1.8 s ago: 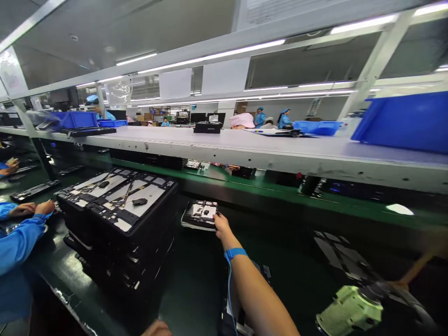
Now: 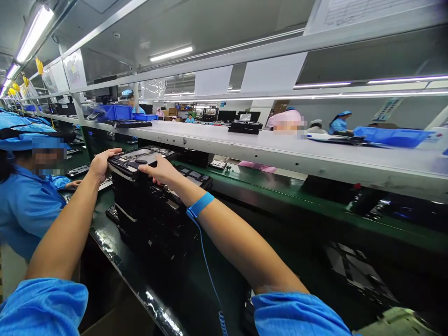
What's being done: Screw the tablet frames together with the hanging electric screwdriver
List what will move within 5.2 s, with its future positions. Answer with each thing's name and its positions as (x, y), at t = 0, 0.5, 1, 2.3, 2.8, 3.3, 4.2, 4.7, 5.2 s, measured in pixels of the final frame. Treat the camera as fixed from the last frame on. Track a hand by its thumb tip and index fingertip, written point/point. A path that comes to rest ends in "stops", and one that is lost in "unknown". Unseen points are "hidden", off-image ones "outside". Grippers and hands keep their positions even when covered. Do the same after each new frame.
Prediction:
black tablet frame with silver panel: (140, 161) (139, 168) (156, 172) hidden hidden hidden hidden hidden hidden
black tablet frame with silver panel: (273, 316) (273, 316) (273, 316) (276, 311) (277, 315) (276, 315) (276, 306) (275, 306) (277, 311)
pale green electric screwdriver: (392, 325) (392, 325) (392, 325) outside outside outside outside outside outside
left hand: (115, 154)/(122, 150) (117, 156)/(122, 159) (191, 278)/(206, 273) outside outside outside outside stops
right hand: (137, 166)/(147, 162) (147, 166)/(151, 160) (349, 327)/(348, 325) outside outside/(367, 333) outside/(368, 335) outside/(328, 332) outside/(315, 327) outside

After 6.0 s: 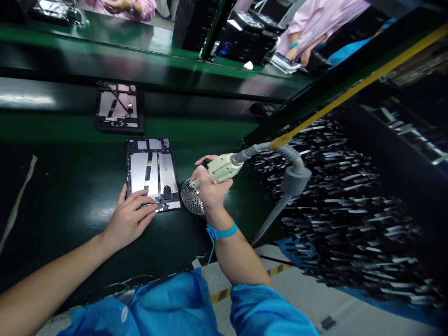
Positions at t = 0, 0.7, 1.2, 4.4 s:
black tablet frame with silver panel: (153, 175) (140, 175) (145, 172) (87, 114)
pale green electric screwdriver: (221, 169) (178, 195) (174, 199) (226, 146)
left hand: (151, 212)/(157, 209) (154, 213)/(157, 204) (153, 212)/(158, 204) (129, 254)/(128, 226)
right hand: (200, 165)/(205, 160) (158, 201)/(161, 183) (149, 202)/(154, 186) unknown

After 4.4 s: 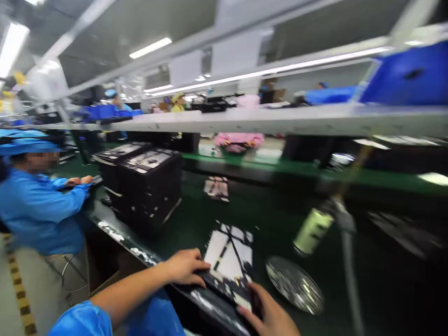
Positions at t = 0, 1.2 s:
black tablet frame with silver panel: (228, 264) (234, 257)
left hand: (206, 291)/(211, 268) (248, 288)/(242, 283)

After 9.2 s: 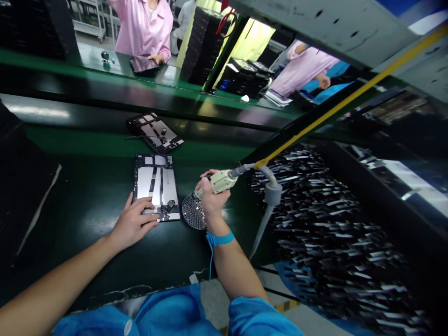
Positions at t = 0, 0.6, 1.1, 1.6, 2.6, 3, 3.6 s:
pale green electric screwdriver: (219, 183) (219, 183) (199, 205) (190, 209) (220, 187) (220, 186) (187, 201)
right hand: (203, 177)/(209, 173) (203, 177)/(210, 173) (176, 205)/(181, 192) (165, 210)/(169, 198) (203, 182)/(209, 178) (204, 181)/(210, 178) (165, 204)/(168, 193)

